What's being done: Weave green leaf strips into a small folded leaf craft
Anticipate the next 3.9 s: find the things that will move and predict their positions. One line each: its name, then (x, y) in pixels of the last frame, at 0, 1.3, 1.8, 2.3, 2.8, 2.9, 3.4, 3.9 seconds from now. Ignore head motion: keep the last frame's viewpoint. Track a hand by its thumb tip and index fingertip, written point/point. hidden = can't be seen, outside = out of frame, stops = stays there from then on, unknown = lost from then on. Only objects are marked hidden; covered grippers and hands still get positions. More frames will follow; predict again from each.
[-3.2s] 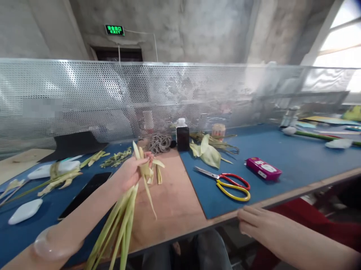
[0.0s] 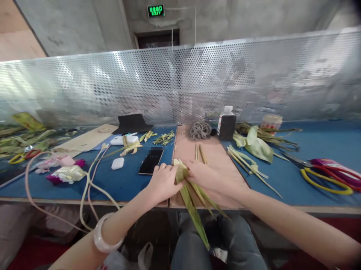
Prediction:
bundle of long green leaves: (191, 195) (197, 159) (209, 159) (218, 168) (208, 167) (210, 168) (212, 171) (211, 172)
left hand: (183, 180)/(179, 168) (198, 140)/(199, 142) (199, 144)/(201, 141) (203, 140)/(203, 145) (197, 142)/(200, 142) (197, 142)/(200, 145) (196, 144)/(192, 153) (198, 146)/(200, 150)
right hand: (190, 171)/(184, 170) (200, 141)/(199, 137) (206, 140)/(202, 140) (203, 149)/(200, 148) (204, 141)/(201, 148) (204, 141)/(200, 147) (202, 147)/(199, 150) (202, 144)/(199, 148)

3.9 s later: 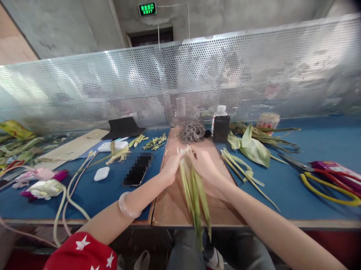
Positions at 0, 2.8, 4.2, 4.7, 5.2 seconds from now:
red and yellow handled scissors: (316, 175) (236, 188) (232, 195) (234, 199) (233, 199)
bundle of long green leaves: (193, 190) (176, 198) (169, 204) (167, 206) (165, 205)
left hand: (186, 154)/(188, 158) (200, 170)/(203, 175) (198, 182)/(204, 196) (199, 186)/(201, 201) (200, 187)/(198, 200)
right hand: (190, 151)/(188, 156) (224, 193)/(228, 192) (219, 202)/(230, 205) (219, 204)/(231, 208) (219, 202)/(235, 209)

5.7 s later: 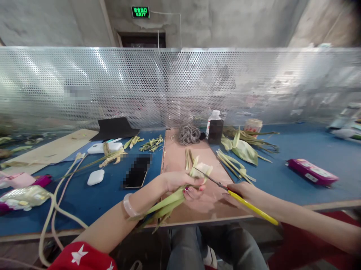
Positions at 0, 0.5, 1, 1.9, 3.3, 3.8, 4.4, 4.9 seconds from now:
red and yellow handled scissors: (232, 194) (232, 194) (233, 197) (230, 198) (231, 199) (228, 198) (229, 181) (236, 188)
bundle of long green leaves: (172, 202) (173, 203) (174, 204) (173, 205) (171, 206) (169, 208) (171, 195) (175, 184)
pale leaf stub offcut: hidden hidden hidden hidden hidden (200, 187) (200, 187) (196, 193)
left hand: (206, 184)/(199, 190) (208, 189)/(198, 191) (212, 191)/(199, 194) (212, 193)/(200, 197) (207, 203)/(201, 201) (210, 205)/(206, 204) (194, 159)/(190, 168) (185, 150)/(188, 156)
right hand: (220, 195)/(232, 203) (219, 198)/(230, 204) (220, 198)/(228, 205) (219, 197)/(229, 207) (223, 200)/(233, 209) (220, 200)/(226, 208) (224, 174)/(234, 182) (203, 189)/(195, 185)

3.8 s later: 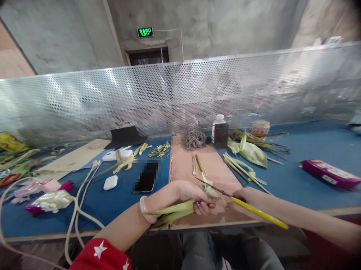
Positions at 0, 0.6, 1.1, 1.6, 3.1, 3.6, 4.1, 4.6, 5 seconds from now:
red and yellow handled scissors: (236, 200) (236, 184) (244, 191) stops
bundle of long green leaves: (178, 210) (180, 197) (182, 189) (188, 190) (189, 192) (178, 183) (187, 194) (204, 201) (209, 200)
narrow green leaf strip: hidden hidden hidden hidden (226, 205) (221, 197) (223, 210) stops
pale leaf stub offcut: (209, 189) (209, 189) (202, 193) hidden hidden hidden hidden hidden hidden
left hand: (218, 206)/(214, 206) (200, 162)/(197, 172) (191, 154)/(194, 160) (193, 155)/(197, 157) unknown
right hand: (228, 203)/(235, 211) (232, 177)/(243, 185) (211, 192)/(203, 189) (244, 163)/(224, 164) (209, 165)/(208, 167) (219, 160)/(217, 160) (200, 169)/(206, 153) (206, 168)/(206, 155) (208, 167)/(205, 159)

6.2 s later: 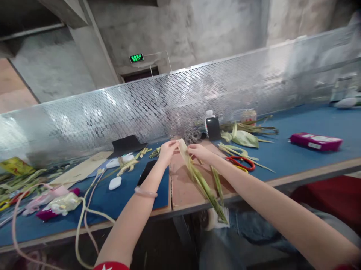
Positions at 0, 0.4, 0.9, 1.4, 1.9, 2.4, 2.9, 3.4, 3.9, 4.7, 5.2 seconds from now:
pale yellow-green leaf strip: (186, 156) (186, 151) (185, 152) (183, 150) (189, 145) (193, 144) (196, 140) (226, 131) (235, 136) (245, 142) (196, 136)
left hand: (181, 144)/(181, 143) (180, 145)/(182, 143) (183, 148)/(182, 142) (179, 146)/(178, 141) (190, 154)/(188, 144) (194, 157)/(191, 147) (196, 159)/(193, 146) (191, 152)/(191, 146) (191, 154)/(192, 152) (190, 154)/(192, 151) (202, 149)/(206, 141)
right hand: (188, 154)/(186, 155) (190, 154)/(186, 151) (192, 154)/(182, 145) (188, 155)/(182, 149) (189, 150)/(187, 142) (195, 149)/(192, 137) (197, 145)/(196, 134) (229, 133)/(223, 124) (244, 148)/(234, 145) (257, 149)/(251, 148) (207, 147)/(200, 133)

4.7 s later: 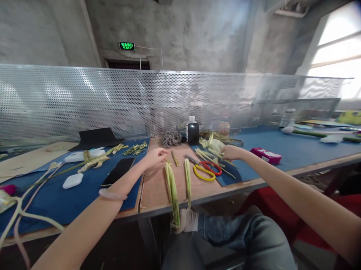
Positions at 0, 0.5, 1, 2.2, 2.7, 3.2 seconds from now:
red and yellow handled scissors: (203, 168) (203, 168) (200, 169) hidden (271, 200) (288, 209)
pale yellow-green leaf strip: (217, 150) (175, 139) (164, 140) (214, 123) (242, 132) (263, 132)
left hand: (168, 155)/(170, 153) (179, 152)/(184, 144) (170, 145)/(171, 138) (228, 136)/(224, 121) (258, 151)/(256, 134) (277, 155)/(278, 137)
right hand: (226, 157)/(221, 156) (184, 151)/(180, 136) (200, 174)/(203, 171) unknown

